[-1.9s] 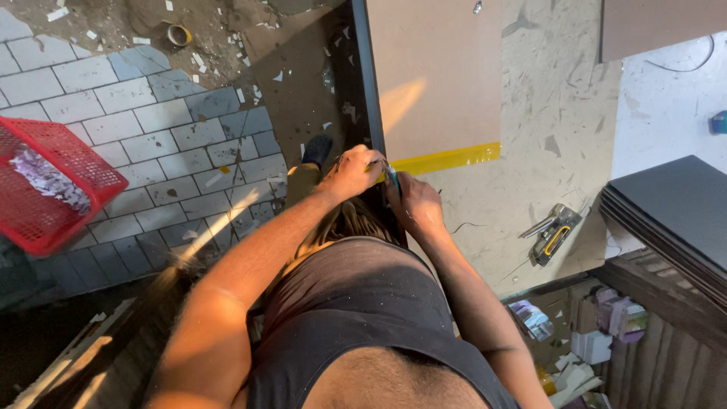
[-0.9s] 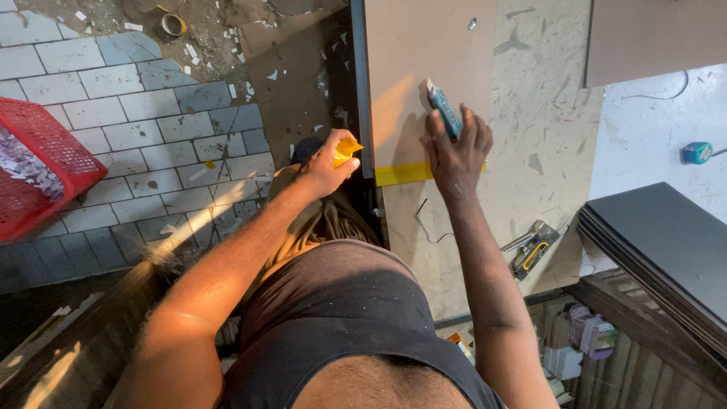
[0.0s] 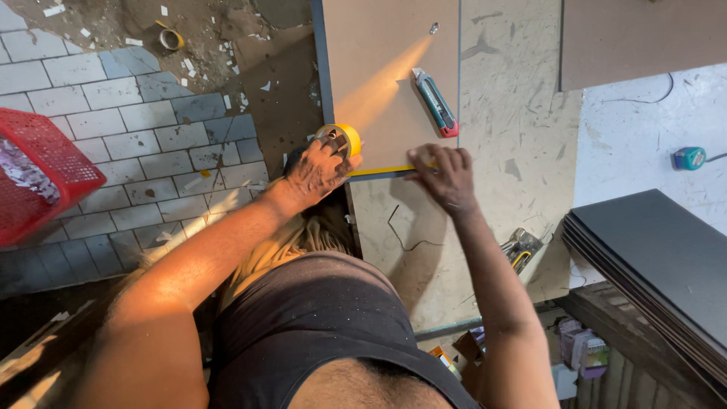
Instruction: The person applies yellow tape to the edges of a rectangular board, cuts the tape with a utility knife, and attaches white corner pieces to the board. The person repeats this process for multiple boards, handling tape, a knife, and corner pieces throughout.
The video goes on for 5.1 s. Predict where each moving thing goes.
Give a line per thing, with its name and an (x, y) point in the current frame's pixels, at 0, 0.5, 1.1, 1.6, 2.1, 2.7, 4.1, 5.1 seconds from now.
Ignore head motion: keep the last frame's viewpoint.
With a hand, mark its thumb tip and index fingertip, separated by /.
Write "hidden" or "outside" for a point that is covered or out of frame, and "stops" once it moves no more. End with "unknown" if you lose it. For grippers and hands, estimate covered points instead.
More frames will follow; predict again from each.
yellow tape roll: (338, 143) (345, 162) (433, 209) (372, 141) (317, 59) (321, 67) (336, 72) (353, 107)
teal and red utility knife: (435, 102) (435, 102) (435, 102) (435, 102) (435, 102) (435, 102) (435, 102) (484, 216)
left hand: (339, 171)/(361, 156) (350, 186)/(368, 174) (433, 232)/(453, 222) (370, 170)/(374, 158) (325, 87)/(314, 77) (336, 88)/(326, 78) (351, 93)/(344, 83) (363, 126)/(356, 113)
right hand: (407, 177)/(411, 152) (534, 167)/(528, 153) (433, 220)/(443, 210) (431, 280)/(434, 281) (426, 275)/(425, 276) (426, 279)/(423, 280) (324, 141)/(374, 110) (480, 216)/(488, 220)

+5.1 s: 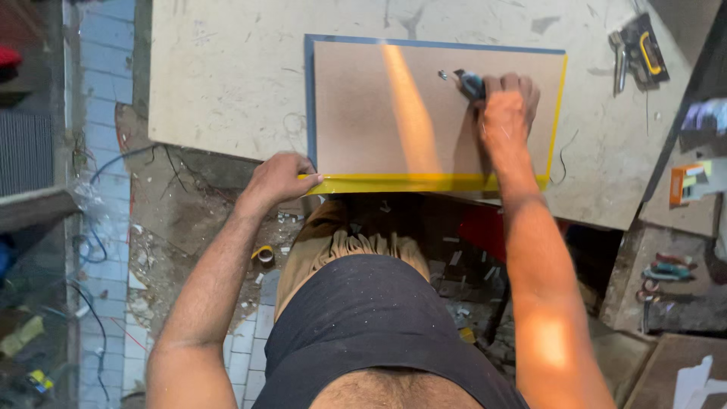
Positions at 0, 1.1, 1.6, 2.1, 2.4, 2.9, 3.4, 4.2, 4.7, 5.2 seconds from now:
yellow tape roll: (301, 180) (314, 172) (296, 134) (303, 130) (287, 129) (272, 136) (275, 150) (276, 138) (288, 141) (344, 167)
teal and red utility knife: (477, 86) (385, 177) (368, 109) stops
left hand: (318, 180)/(310, 176) (326, 164)/(322, 160) (334, 158)/(320, 130) (328, 173)/(322, 139) (306, 153)/(308, 139) (287, 158)/(296, 147) (301, 190)/(293, 154) (297, 170)/(293, 143) (305, 158)/(308, 141) (356, 167)/(345, 149)
right hand: (470, 95)/(482, 86) (376, 192)/(375, 157) (348, 174)/(336, 158) (387, 168)/(367, 156) (466, 169)/(453, 158) (484, 177)/(488, 161) (298, 194)/(295, 181) (522, 187)/(527, 169) (531, 201)/(534, 187) (469, 161)/(473, 140)

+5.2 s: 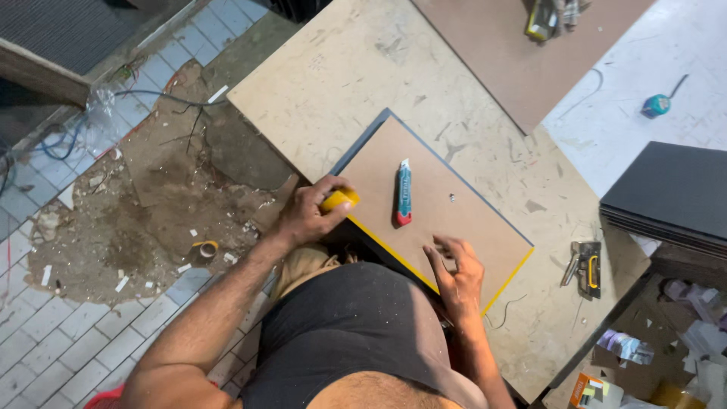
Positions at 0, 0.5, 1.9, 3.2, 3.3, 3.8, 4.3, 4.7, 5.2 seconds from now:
yellow tape roll: (336, 200) (348, 199) (317, 219) (327, 217) (326, 218) (325, 216) (324, 215) (322, 214) (311, 211)
teal and red utility knife: (403, 193) (403, 193) (403, 193) (403, 193) (403, 193) (348, 208) (341, 210) (389, 202) (407, 209)
left hand: (346, 205)/(345, 189) (361, 203)/(359, 185) (332, 211)/(329, 210) (341, 212)/(332, 218) (339, 211)/(331, 217) (337, 209)/(334, 208) (336, 207)/(334, 205) (330, 212)/(327, 207) (338, 214)/(317, 201)
right hand: (427, 250)/(436, 237) (368, 197)/(371, 196) (391, 123)/(398, 125) (353, 198)/(379, 146) (379, 187)/(405, 146) (353, 218)/(353, 205) (345, 220)/(347, 209) (383, 208)/(395, 201) (354, 207)/(336, 200)

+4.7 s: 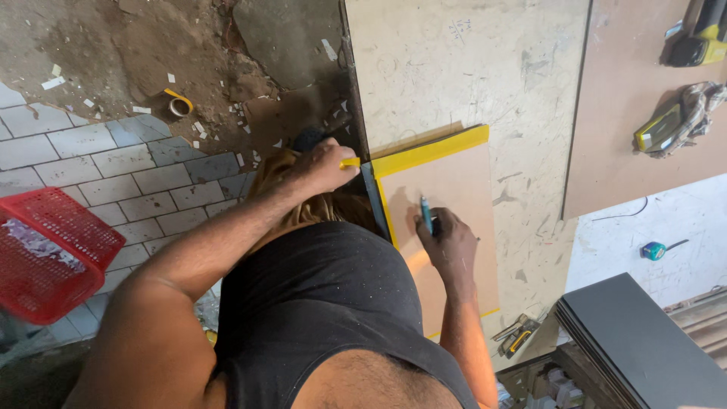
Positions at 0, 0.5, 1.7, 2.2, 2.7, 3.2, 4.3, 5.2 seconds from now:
yellow tape roll: (346, 164) (347, 167) (346, 168) (357, 164) (446, 256) (462, 204) (466, 167) (467, 169)
teal and red utility knife: (428, 219) (438, 239) stops
left hand: (356, 169)/(355, 159) (371, 190)/(360, 165) (372, 187)/(360, 163) (373, 184)/(370, 159) (446, 274)/(453, 262) (454, 225)/(461, 206) (461, 175)/(460, 163) (461, 176)/(458, 167)
right hand: (418, 218)/(430, 217) (392, 198)/(381, 180) (449, 152)/(457, 149) (395, 209)/(411, 192) (456, 273)/(462, 271) (464, 300)/(459, 302) (458, 273)/(454, 276) (447, 251)/(469, 267)

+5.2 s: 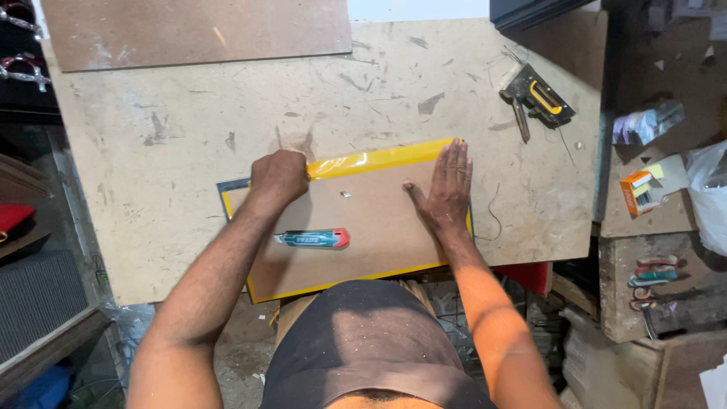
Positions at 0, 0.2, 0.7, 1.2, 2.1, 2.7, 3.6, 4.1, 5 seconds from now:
yellow tape roll: (300, 166) (307, 175) (195, 209) (216, 210) (227, 199) (219, 200) (221, 189) (153, 198) (138, 184)
teal and red utility knife: (312, 239) (312, 239) (312, 239) (312, 239) (312, 239) (314, 247) (280, 241) (282, 242) (285, 245)
left hand: (303, 177)/(299, 175) (317, 188)/(311, 180) (239, 210)/(232, 203) (251, 211)/(250, 201) (260, 209)/(248, 199) (252, 204)/(247, 191) (240, 181)/(239, 176) (216, 199)/(207, 168) (235, 197)/(230, 188)
right hand: (406, 185)/(450, 147) (414, 184)/(457, 148) (434, 183)/(476, 147) (437, 185)/(479, 149) (262, 238)/(309, 185) (309, 255)/(320, 242) (270, 254)/(284, 252) (278, 238)/(282, 196) (423, 177)/(428, 166)

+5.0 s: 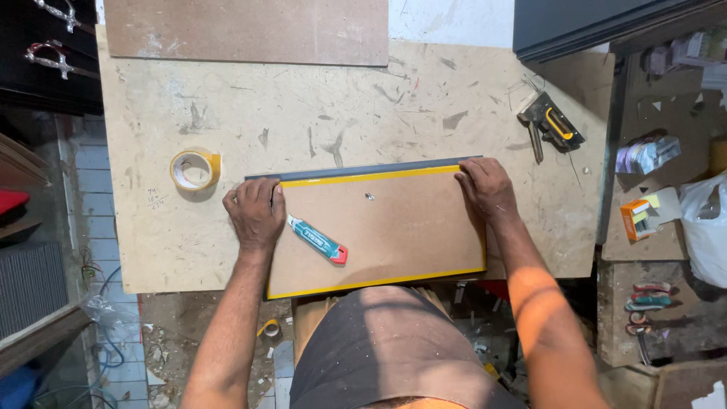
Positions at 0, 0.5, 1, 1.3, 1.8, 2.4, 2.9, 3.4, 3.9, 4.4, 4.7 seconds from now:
rectangular framed board: (375, 229) (375, 229) (375, 229) (375, 229) (352, 210) (378, 226) (557, 265) (659, 261) (665, 264) (691, 305) (478, 256)
teal and red utility knife: (317, 240) (317, 240) (317, 240) (296, 239) (548, 158) stops
white corner piece: hidden hidden hidden hidden hidden hidden (573, 161) (523, 161) (530, 161) (538, 206) (528, 258)
left hand: (278, 190)/(274, 182) (282, 186)/(280, 180) (276, 188)/(269, 174) (312, 242)/(275, 222) (371, 265)/(351, 214) (350, 270)/(354, 242) (456, 196)/(466, 179) (520, 172)/(533, 143) (516, 176)/(529, 159) (522, 227)/(541, 203) (394, 292)/(400, 249)
right hand: (456, 173)/(461, 163) (306, 194)/(296, 179) (501, 155)/(512, 162) (512, 232)/(517, 239) (581, 167)/(621, 153) (656, 161)/(652, 164) (589, 187)/(592, 179) (518, 167)/(527, 161) (531, 167)/(548, 156) (523, 214)/(536, 196) (529, 261)/(539, 249)

